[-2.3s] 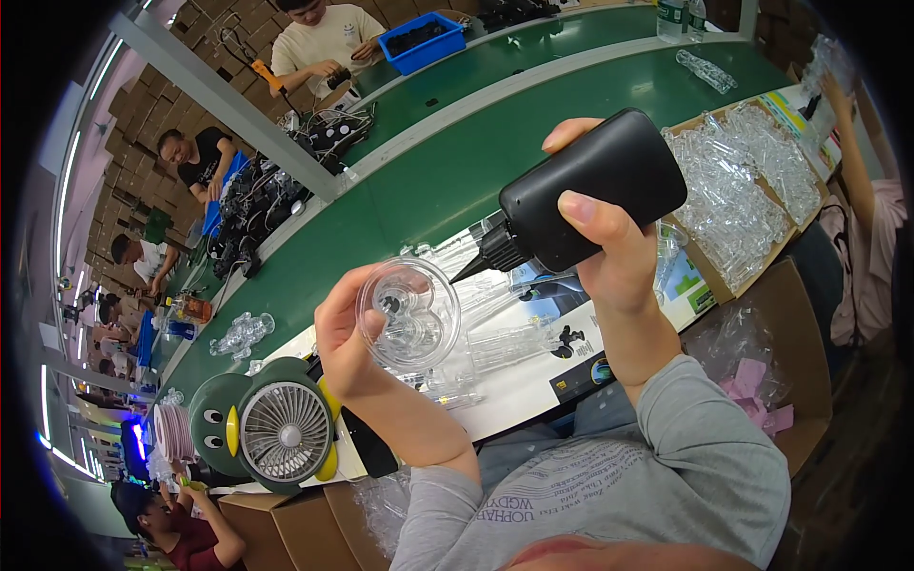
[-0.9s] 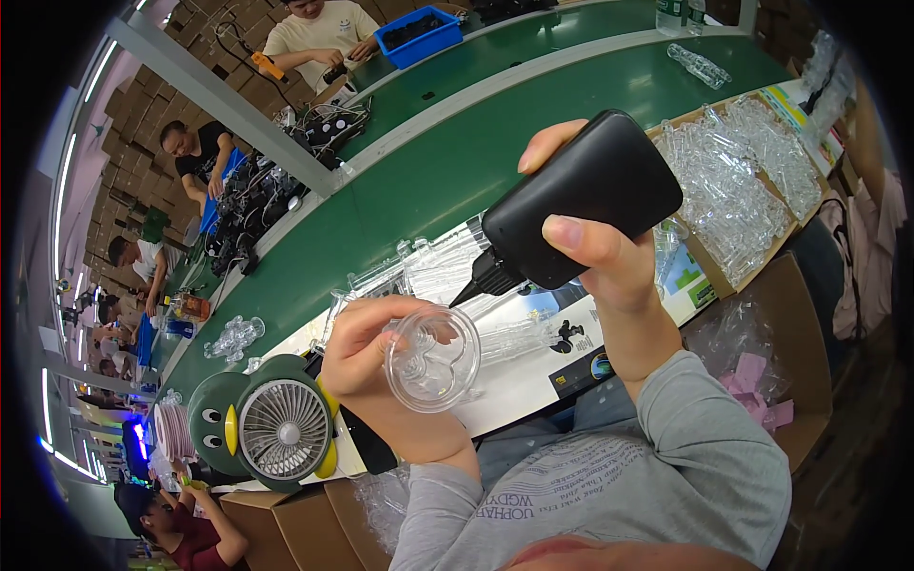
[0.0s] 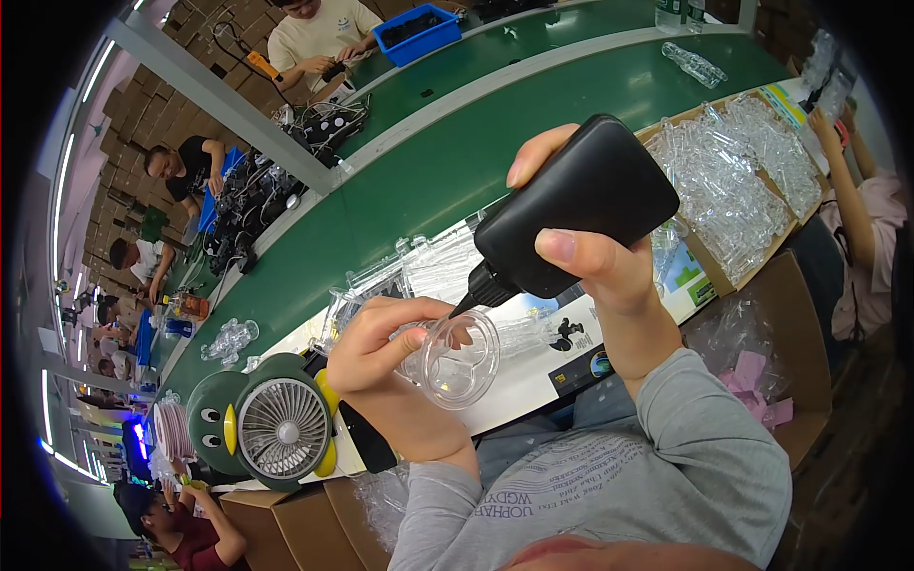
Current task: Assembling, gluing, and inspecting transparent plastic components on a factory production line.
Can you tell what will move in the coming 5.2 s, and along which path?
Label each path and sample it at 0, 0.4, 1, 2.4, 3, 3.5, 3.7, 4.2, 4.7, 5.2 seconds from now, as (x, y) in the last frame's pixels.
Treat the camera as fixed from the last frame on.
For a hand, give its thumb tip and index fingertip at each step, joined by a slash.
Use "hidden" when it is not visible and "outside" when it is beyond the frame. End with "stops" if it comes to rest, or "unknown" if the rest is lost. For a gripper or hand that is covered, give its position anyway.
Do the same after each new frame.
black glue bottle: (571, 208) (568, 212) (576, 189) (537, 238) hidden hidden hidden hidden hidden hidden
clear plastic piece with round flange: (454, 357) (460, 352) (432, 319) (369, 287) (450, 217) (481, 225) (488, 226) stops
left hand: (429, 336)/(459, 316) (447, 326)/(467, 317) (406, 305)/(429, 283) (329, 288)/(351, 247) (425, 238)/(416, 195) (518, 275)/(465, 196) stops
right hand: (550, 251)/(529, 162) (544, 263)/(521, 171) (551, 211)/(544, 130) (499, 200)/(478, 197) (463, 298)/(476, 267) (505, 284)/(515, 263) (512, 282)/(516, 261) (509, 283)/(508, 260) stops

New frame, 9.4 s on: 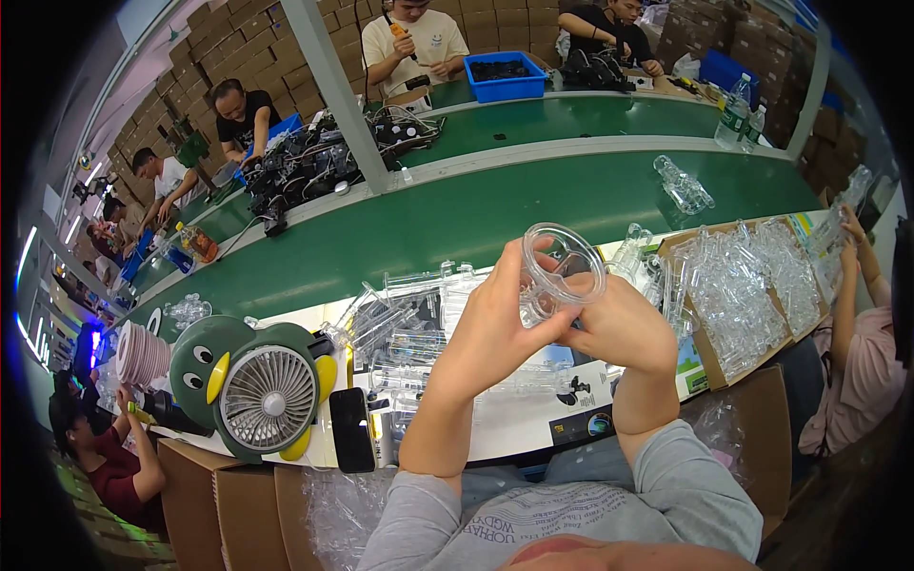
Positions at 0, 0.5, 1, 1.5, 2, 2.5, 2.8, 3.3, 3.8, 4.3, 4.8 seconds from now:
clear plastic piece with round flange: (558, 271) (559, 270) (560, 271) (559, 271) (519, 250) (556, 139) (680, 150) (672, 181) (629, 99) (542, 219) (530, 255)
clear rocket-shaped plastic body: (683, 186) (683, 186) (683, 186) (683, 186) (683, 186) (683, 186) (683, 186) (656, 181) (597, 77) (449, 193) (354, 294)
left hand: (574, 316)/(546, 240) (573, 316)/(547, 241) (573, 318)/(546, 242) (572, 316)/(545, 240) (553, 286)/(511, 226) (484, 265)/(448, 198) (490, 273)/(458, 203) (498, 302)/(471, 234) (463, 236)/(439, 185) (371, 224)/(410, 211) (259, 289)/(286, 241)
right hand: (549, 331)/(547, 299) (551, 332)/(544, 294) (550, 332)/(545, 299) (550, 331)/(545, 298) (522, 311)/(522, 258) (528, 166)/(526, 140) (660, 143)/(659, 146) (654, 162)/(651, 171) (603, 100)/(596, 103) (517, 262)/(516, 216) (544, 327)/(532, 226)

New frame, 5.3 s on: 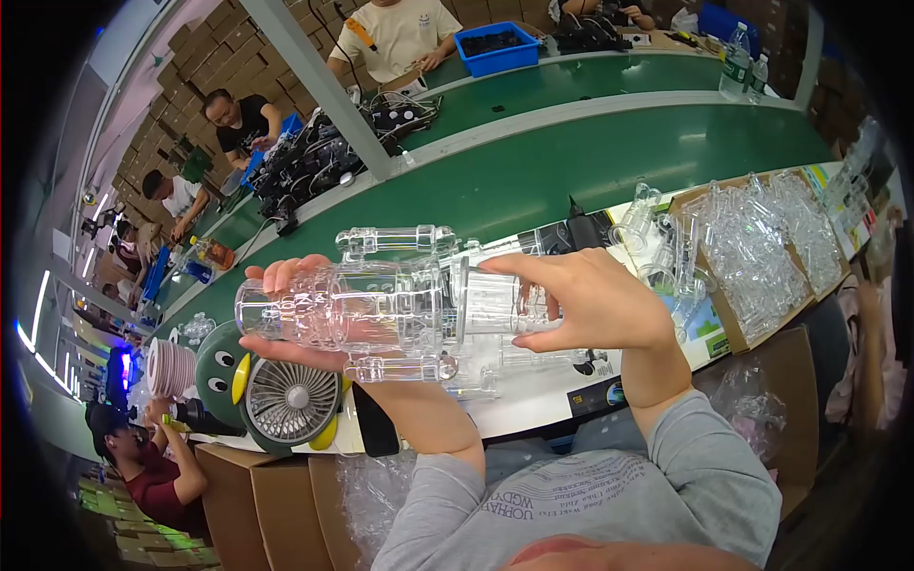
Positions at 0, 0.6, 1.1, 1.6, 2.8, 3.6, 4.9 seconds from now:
clear plastic piece with round flange: (497, 303) (494, 306) (492, 310) (491, 312) (452, 398) (459, 398) (465, 405)
clear rocket-shaped plastic body: (354, 305) (360, 304) (358, 307) (356, 314) (374, 474) (379, 473) (384, 481)
left hand: (245, 343)/(254, 276) (247, 342)/(253, 265) (247, 341)/(261, 265) (246, 356)/(250, 279) outside/(262, 540) outside/(267, 543) outside/(278, 556)
right hand: (531, 340)/(493, 263) (528, 344)/(480, 268) (527, 344)/(479, 270) (524, 336)/(474, 267) (467, 400)/(438, 387) (470, 396)/(443, 381) (480, 397)/(450, 387)

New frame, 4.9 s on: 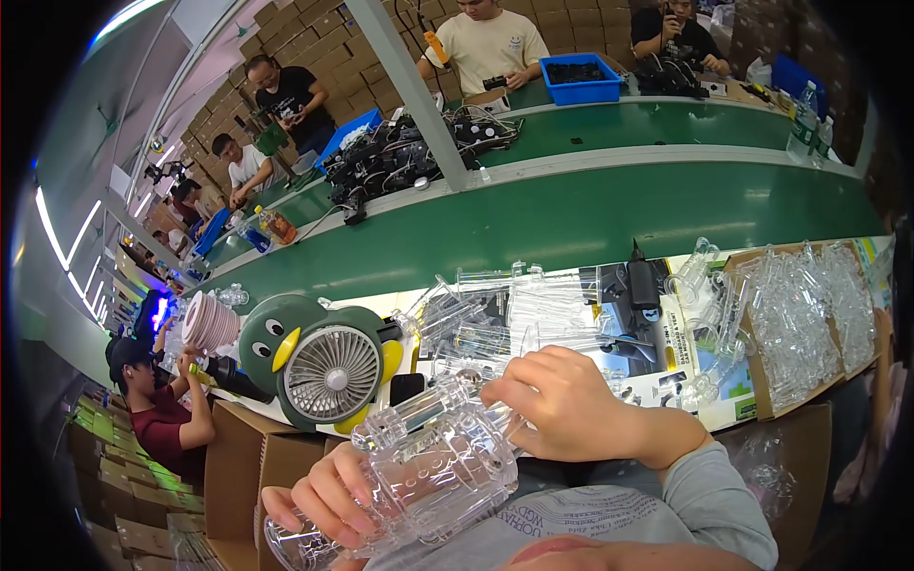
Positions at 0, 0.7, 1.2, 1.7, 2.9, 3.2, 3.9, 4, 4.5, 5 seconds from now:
clear plastic piece with round flange: (504, 418) (504, 415) (512, 415) (519, 412) (522, 411) (520, 411) (523, 409) stops
left hand: outside/(288, 519) outside/(272, 496) outside/(276, 498) (340, 567)/(274, 489) (346, 569)/(278, 489) (344, 568)/(276, 491) (344, 567)/(279, 489) (343, 567)/(277, 489) (330, 562)/(271, 485) (328, 561)/(271, 485)
right hand: (519, 413)/(495, 399) (514, 413)/(491, 393) (518, 404)/(502, 388) (519, 407)/(503, 384) (520, 408)/(505, 383) (520, 406)/(503, 383) (523, 408)/(506, 385) stops

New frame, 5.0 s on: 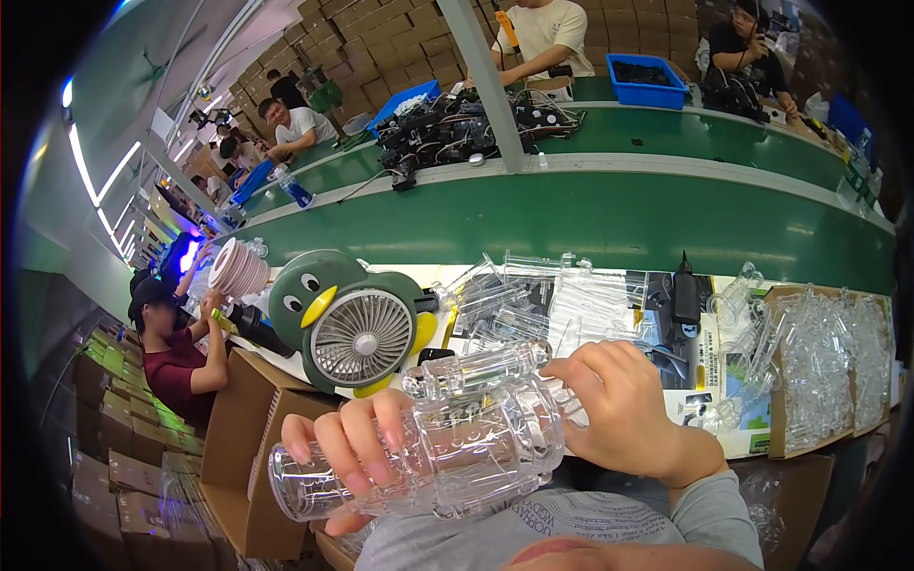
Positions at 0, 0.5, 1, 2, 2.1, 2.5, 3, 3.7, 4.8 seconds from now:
left hand: (336, 539)/(288, 452) (337, 539)/(288, 452) (337, 540)/(288, 455) (336, 540)/(288, 455) (335, 538)/(287, 454) (336, 539)/(287, 450) (336, 538)/(287, 449) (337, 536)/(289, 446) (359, 539)/(300, 466)

